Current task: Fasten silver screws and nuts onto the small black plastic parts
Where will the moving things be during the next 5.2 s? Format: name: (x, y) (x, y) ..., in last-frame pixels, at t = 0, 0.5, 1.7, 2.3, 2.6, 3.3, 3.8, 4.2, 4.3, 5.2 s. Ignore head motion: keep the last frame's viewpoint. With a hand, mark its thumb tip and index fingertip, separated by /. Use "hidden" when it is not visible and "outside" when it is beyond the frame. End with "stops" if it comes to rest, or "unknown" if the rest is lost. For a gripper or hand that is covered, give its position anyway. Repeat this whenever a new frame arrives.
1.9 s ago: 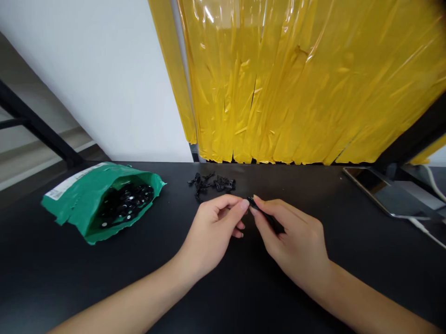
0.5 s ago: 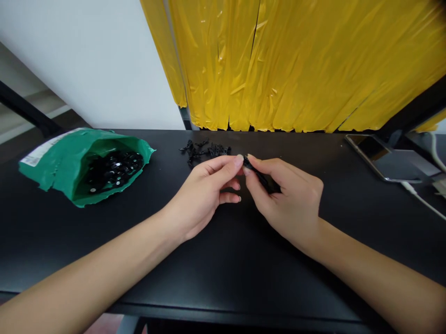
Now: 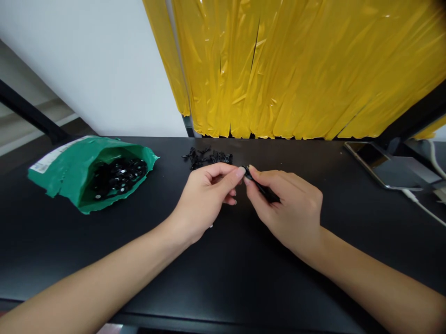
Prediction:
left hand: (254, 173)/(246, 183) (248, 166)/(247, 182) (253, 176)/(246, 179) (236, 178)/(242, 163) (247, 181)/(248, 164) (249, 173)/(248, 177) (244, 164)/(249, 178) (252, 173)/(245, 174) (254, 173)/(245, 171) (244, 161)/(248, 179)
right hand: (251, 179)/(250, 181) (252, 178)/(250, 179) (253, 179)/(251, 178) (247, 182)/(245, 177) (255, 181)/(253, 176) (249, 179)/(253, 191) (251, 179)/(253, 191) (250, 178)/(253, 193) (250, 178)/(253, 192) (255, 176)/(260, 195)

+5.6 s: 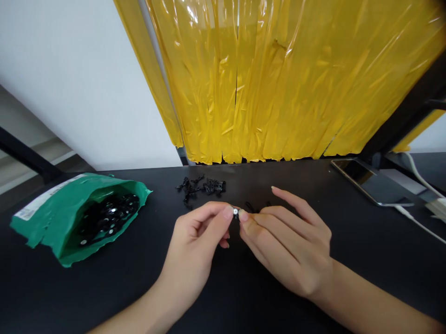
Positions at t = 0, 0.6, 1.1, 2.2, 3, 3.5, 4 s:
small black plastic part with silver screw: (236, 214) (234, 214) (237, 215) (238, 211) (239, 221) (234, 223) (234, 224)
left hand: (234, 206)/(242, 214) (230, 211)/(241, 207) (229, 222)/(245, 207) (236, 211)/(237, 200) (231, 220)/(244, 216) (228, 223)/(235, 225) (226, 224)/(229, 234)
right hand: (245, 220)/(248, 234) (240, 228)/(236, 219) (241, 227)/(235, 206) (237, 220)/(232, 210) (233, 233)/(236, 201) (231, 240)/(232, 216) (233, 228)/(234, 225)

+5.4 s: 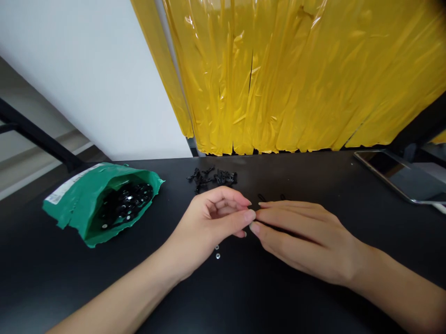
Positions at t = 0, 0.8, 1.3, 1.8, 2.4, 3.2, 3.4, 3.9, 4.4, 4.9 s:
small black plastic part with silver screw: (252, 219) (246, 220) (244, 225) (244, 226) (244, 226) (244, 227) (243, 227) (243, 228) (243, 228) (247, 225)
left hand: (262, 222)/(249, 209) (245, 222)/(245, 214) (239, 227)/(243, 227) (236, 224)/(241, 228) (238, 227)/(243, 226) (234, 227)/(239, 223) (235, 229)/(234, 220) (234, 229)/(231, 222) (235, 228)/(233, 222) (238, 226)/(236, 222)
right hand: (263, 229)/(262, 244) (257, 224)/(249, 226) (252, 226)/(248, 230) (251, 226)/(247, 233) (254, 226)/(251, 236) (255, 225)/(244, 231) (252, 227)/(242, 231) (253, 225)/(247, 232) stops

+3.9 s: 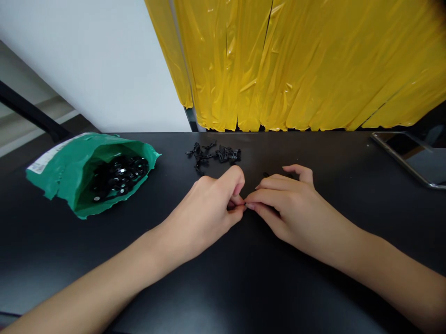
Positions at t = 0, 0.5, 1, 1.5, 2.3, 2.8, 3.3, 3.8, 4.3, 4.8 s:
small black plastic part with silver screw: (245, 205) (245, 205) (249, 203) (252, 201) stops
left hand: (235, 206)/(233, 199) (236, 205)/(235, 199) (240, 204)/(239, 199) (250, 202)/(257, 201) (251, 200)/(253, 202) (250, 200)/(252, 206) (247, 199)/(251, 205) (251, 201)/(252, 205) (243, 203)/(255, 206) (246, 202)/(254, 203)

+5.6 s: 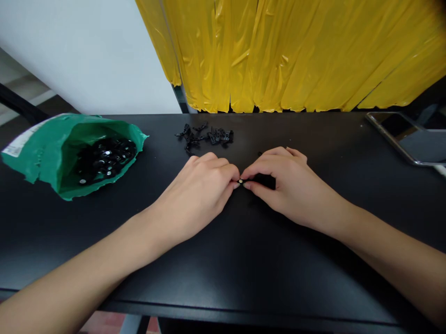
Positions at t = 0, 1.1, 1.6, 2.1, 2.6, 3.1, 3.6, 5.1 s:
small black plastic part with silver screw: (241, 182) (241, 182) (241, 181) (241, 175) (247, 156) (254, 147) (249, 140) (255, 140)
left hand: (235, 182)/(237, 187) (234, 182)/(236, 187) (233, 182)/(236, 186) (236, 180)/(239, 177) (248, 162)/(243, 160) (259, 158)/(263, 144) (247, 149)/(250, 138) (252, 150)/(256, 136)
right hand: (250, 182)/(242, 187) (252, 181)/(242, 186) (251, 182)/(239, 185) (250, 173)/(237, 178) (245, 165)/(240, 151) (253, 149)/(259, 143) (252, 145)/(251, 146) (261, 141)/(259, 145)

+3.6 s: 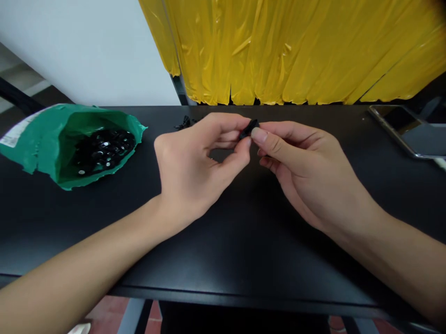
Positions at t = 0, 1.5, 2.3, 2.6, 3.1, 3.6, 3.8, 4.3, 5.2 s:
small black plastic part with silver screw: (249, 129) (255, 128) (245, 146) (245, 148) (245, 149) (238, 137) (238, 140) (238, 147) (246, 153)
left hand: (246, 138)/(249, 126) (252, 139)/(256, 125) (239, 153)/(250, 127) (236, 156)/(247, 140) (239, 155)/(242, 148) (230, 148)/(236, 138) (234, 147)/(237, 144) (242, 156)/(236, 160) (240, 155)/(210, 146)
right hand: (251, 134)/(251, 134) (261, 129)/(259, 133) (275, 117)/(258, 123) (248, 141)/(240, 139) (251, 139)/(245, 136) (251, 151)/(244, 135) (252, 155)/(240, 135) (257, 154)/(237, 153) (255, 157)/(247, 163)

